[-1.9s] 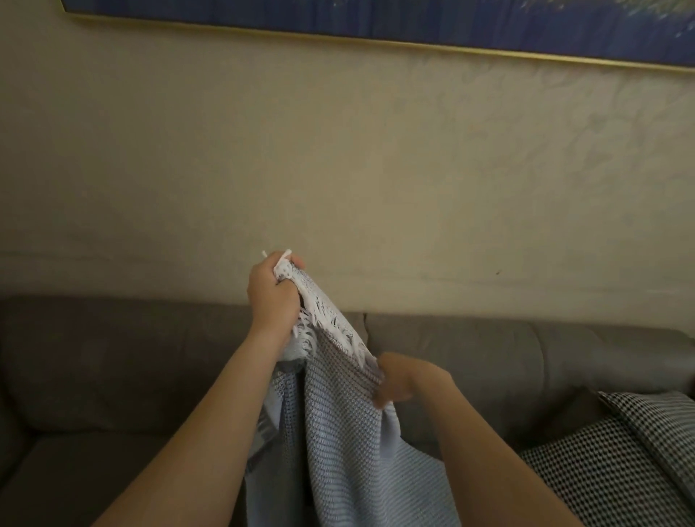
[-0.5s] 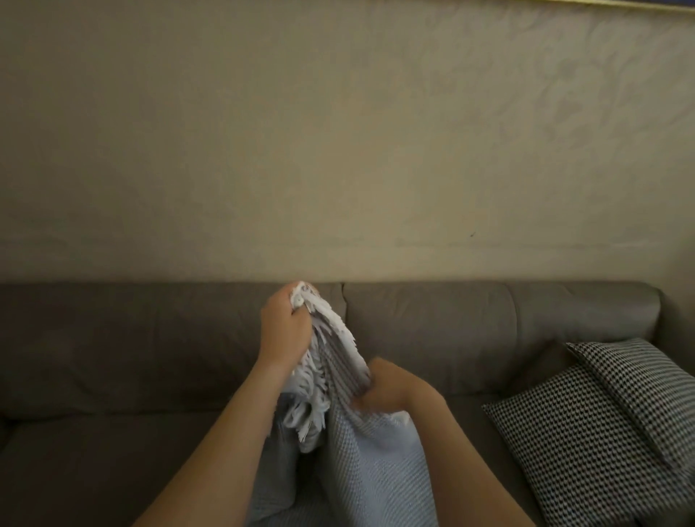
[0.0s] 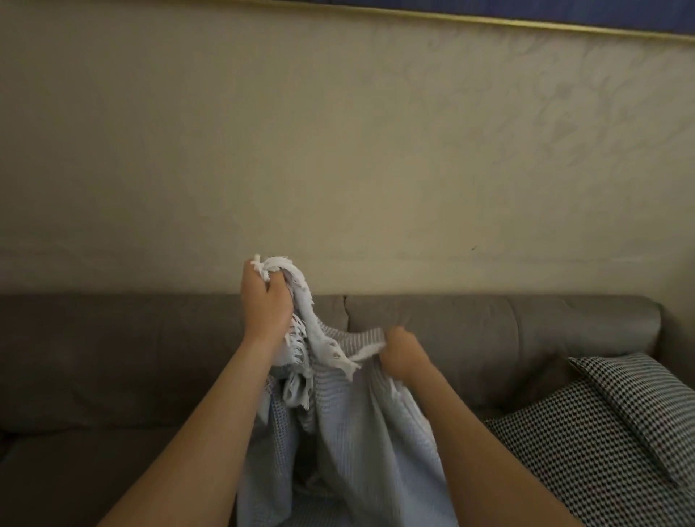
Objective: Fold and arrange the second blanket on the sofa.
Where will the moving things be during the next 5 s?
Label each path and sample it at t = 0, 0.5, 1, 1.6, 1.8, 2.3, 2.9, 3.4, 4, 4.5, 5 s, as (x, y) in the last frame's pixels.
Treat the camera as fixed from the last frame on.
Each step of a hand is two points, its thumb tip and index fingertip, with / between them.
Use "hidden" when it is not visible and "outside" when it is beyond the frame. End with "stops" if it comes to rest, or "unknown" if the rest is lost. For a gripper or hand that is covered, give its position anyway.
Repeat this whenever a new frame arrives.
blue-gray fringed blanket: (340, 424) (318, 323) (338, 417) (335, 463) (338, 460) (336, 452) (329, 454) (331, 451) (332, 433) (334, 457) (334, 446)
left hand: (269, 270)/(267, 254) (264, 176)/(265, 169) (294, 336)/(297, 345) (325, 364)/(321, 375) (327, 349)/(327, 360) (298, 338)/(303, 346) (303, 360)/(324, 332) (290, 376)/(304, 383) (313, 352)/(316, 359) (260, 356)/(272, 370) (250, 347)/(262, 358)
right hand: (385, 352)/(383, 355) (363, 203)/(363, 151) (334, 308)/(337, 333) (353, 368)/(349, 371) (380, 370)/(375, 374) (363, 381)/(357, 396) (358, 365)/(353, 334) (352, 352)/(378, 373) (379, 350)/(403, 322) (383, 397)/(376, 403) (399, 374)/(391, 365)

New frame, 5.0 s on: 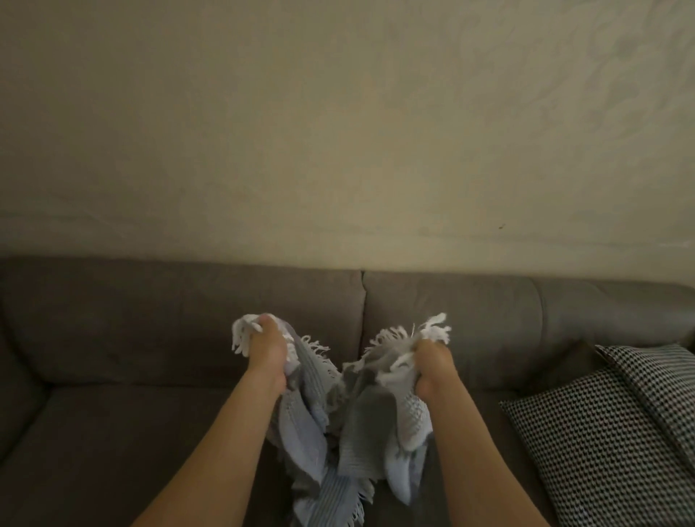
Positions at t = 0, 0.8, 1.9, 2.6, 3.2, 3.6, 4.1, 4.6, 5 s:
blue-gray fringed blanket: (347, 418) (352, 439) (350, 436) (348, 439) stops
left hand: (266, 317)/(278, 328) (340, 338)/(350, 345) (316, 352)/(326, 347) (318, 369)/(328, 370) (338, 368)/(348, 365) (337, 354)/(345, 361) (341, 344)/(340, 331) (348, 343)/(345, 338) (337, 338)/(339, 330)
right hand: (416, 352)/(408, 343) (367, 346)/(379, 357) (373, 374)/(375, 376) (377, 359)/(385, 374) (365, 367)/(381, 377) (367, 360)/(367, 372) (355, 352)/(351, 357) (352, 357)/(348, 352) (339, 364)/(339, 347)

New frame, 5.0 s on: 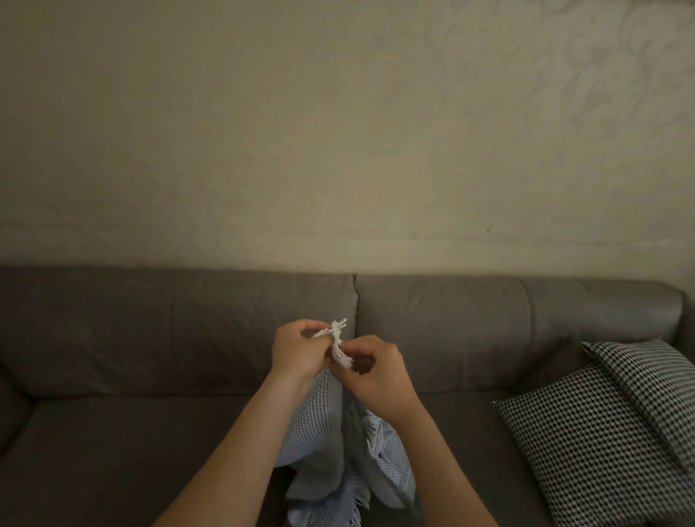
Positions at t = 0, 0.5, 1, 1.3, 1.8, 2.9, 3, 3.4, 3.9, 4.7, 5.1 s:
blue-gray fringed blanket: (341, 440) (338, 432) (347, 409) (354, 386) (369, 343) (376, 331) (371, 334) (373, 325) (365, 329) (355, 335) (358, 339)
left hand: (331, 340)/(332, 332) (326, 330)/(338, 320) (372, 307)/(370, 314) (380, 262)/(368, 283) (386, 200)/(390, 214) (372, 202)/(377, 222) (372, 199)/(379, 224) (383, 190)/(379, 207) (347, 212)/(357, 220) (341, 209)/(342, 226) (346, 211)/(351, 226)
right hand: (333, 365)/(332, 348) (355, 351)/(345, 355) (372, 306)/(360, 299) (397, 271)/(395, 263) (412, 298)/(414, 295) (393, 288)/(399, 315) (386, 295)/(385, 304) (375, 306)/(396, 313) (377, 313)/(390, 293) (387, 343)/(395, 345) (380, 342)/(406, 350)

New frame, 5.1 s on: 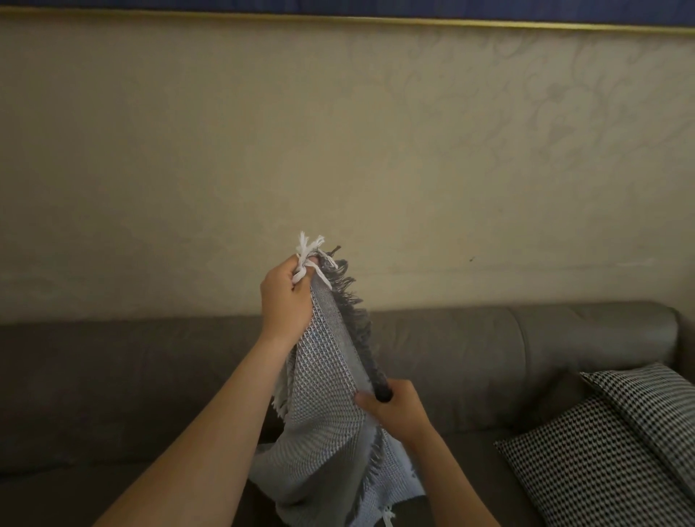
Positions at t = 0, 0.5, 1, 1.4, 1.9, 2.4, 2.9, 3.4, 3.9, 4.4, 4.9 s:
blue-gray fringed blanket: (329, 402) (328, 406) (363, 378) (373, 391) (324, 438) (317, 488) (316, 480) (309, 468) (293, 464) (276, 439) (263, 428)
left hand: (310, 262)/(316, 277) (300, 265)/(307, 280) (271, 286)/(275, 278) (234, 248)/(222, 215) (260, 326)/(241, 310) (313, 377)/(326, 361) (325, 368)/(302, 377) (322, 378)/(317, 372) (300, 351)/(313, 350) (265, 308)/(282, 304) (216, 279)/(237, 252)
right hand: (357, 399)/(385, 408) (368, 397)/(386, 411) (439, 277)/(426, 256) (374, 276)/(388, 293) (359, 318)/(370, 343) (319, 360)/(322, 373) (321, 352)/(342, 368) (326, 402)/(332, 353) (309, 397)/(307, 355) (313, 344)/(328, 352) (285, 339)/(299, 355)

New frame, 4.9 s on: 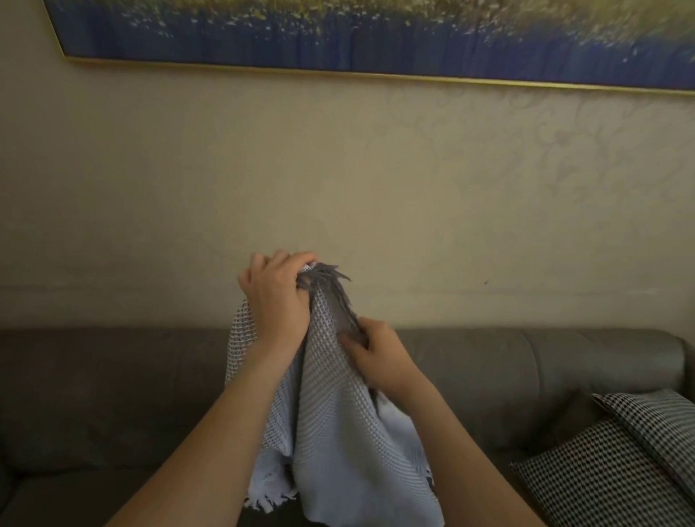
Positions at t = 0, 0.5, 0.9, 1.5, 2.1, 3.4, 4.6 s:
blue-gray fringed blanket: (329, 407) (327, 412) (328, 412) (360, 421) (354, 430) (331, 411) (333, 402)
left hand: (292, 282)/(311, 260) (310, 277)/(322, 271) (286, 290)/(301, 276) (306, 335)/(317, 321) (333, 319)/(341, 324) (313, 287)/(320, 271) (309, 258)/(315, 254)
right hand: (344, 335)/(355, 350) (348, 355)/(352, 345) (369, 343)/(383, 357) (384, 310)/(387, 319) (359, 321)/(372, 336) (352, 362)/(354, 360) (367, 370)/(376, 358)

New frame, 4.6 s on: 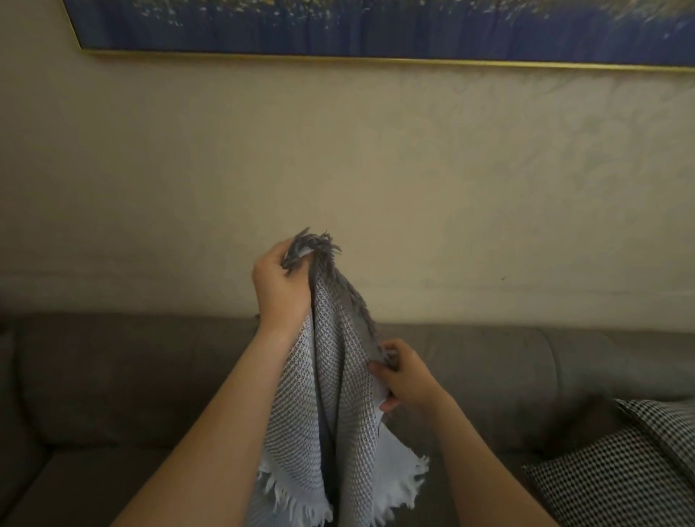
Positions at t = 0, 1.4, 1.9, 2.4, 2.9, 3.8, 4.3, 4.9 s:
blue-gray fringed blanket: (331, 397) (355, 401) (368, 419) (369, 422) (370, 435) (348, 412) (324, 405) (321, 414)
left hand: (309, 249)/(315, 246) (290, 268)/(293, 265) (276, 280)/(276, 275) (273, 316)/(279, 306) (382, 374)/(346, 323) (316, 291)/(322, 303) (289, 281)/(293, 294) (306, 276)/(302, 289)
right hand: (369, 365)/(380, 353) (442, 373)/(442, 384) (457, 379)/(454, 377) (448, 328)/(448, 316) (416, 320)/(407, 307) (379, 343)/(397, 353) (397, 367)/(376, 355) (349, 381)/(347, 358)

